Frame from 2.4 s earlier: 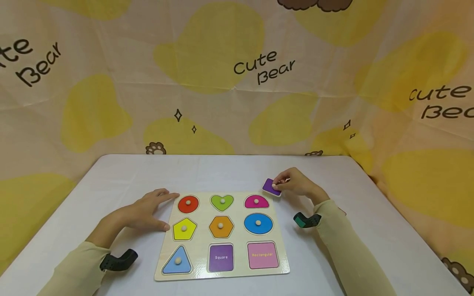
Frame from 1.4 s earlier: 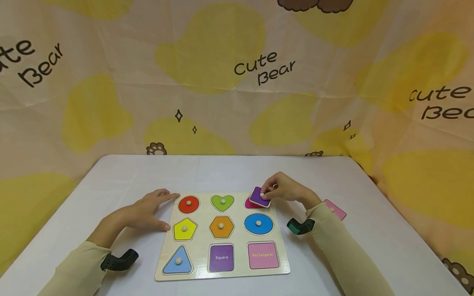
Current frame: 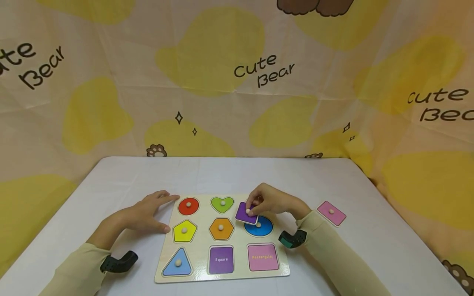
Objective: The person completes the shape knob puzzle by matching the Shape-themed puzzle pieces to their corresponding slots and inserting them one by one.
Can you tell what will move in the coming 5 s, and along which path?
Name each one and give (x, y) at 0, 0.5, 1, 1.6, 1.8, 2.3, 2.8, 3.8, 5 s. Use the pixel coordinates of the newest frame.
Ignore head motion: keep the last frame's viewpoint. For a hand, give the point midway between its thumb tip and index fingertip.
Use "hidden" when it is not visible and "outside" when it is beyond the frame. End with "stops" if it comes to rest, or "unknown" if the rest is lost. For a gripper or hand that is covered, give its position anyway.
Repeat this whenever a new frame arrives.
purple square puzzle piece: (247, 213) (242, 219) (234, 229) (226, 244) (224, 249) (221, 258) stops
right hand: (245, 213) (240, 220) (233, 229) (224, 246) (222, 251) (219, 259) (218, 261) (214, 259) (266, 217)

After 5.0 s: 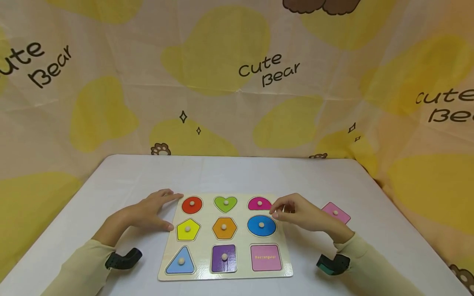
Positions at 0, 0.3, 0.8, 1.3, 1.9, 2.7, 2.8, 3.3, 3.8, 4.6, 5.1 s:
pink rectangle puzzle piece: (336, 213) (336, 213) (336, 213) (336, 213) (335, 214) (331, 213) (329, 213) (319, 213) (303, 214) (282, 218) (277, 226)
right hand: (269, 217) (289, 212) (315, 203) (331, 208) (332, 215) (328, 213) (327, 212) (316, 213) (300, 214) (280, 220) (275, 227)

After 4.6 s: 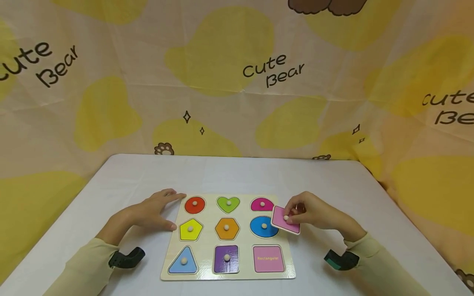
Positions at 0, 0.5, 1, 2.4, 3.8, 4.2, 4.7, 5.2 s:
pink rectangle puzzle piece: (286, 220) (281, 228) (278, 231) (269, 254) (268, 258) stops
right hand: (283, 221) (278, 228) (276, 232) (264, 255) (262, 260) (263, 260) (263, 260) (263, 248)

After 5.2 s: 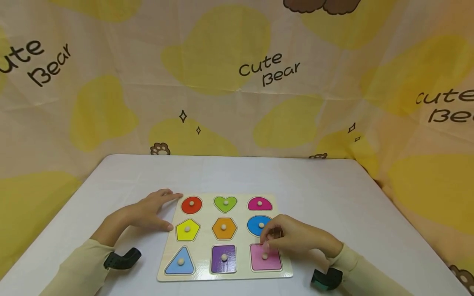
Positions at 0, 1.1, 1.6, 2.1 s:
left hand: (176, 214) (173, 192) (170, 185) (168, 183)
right hand: (260, 247) (266, 202) (267, 191) (272, 184)

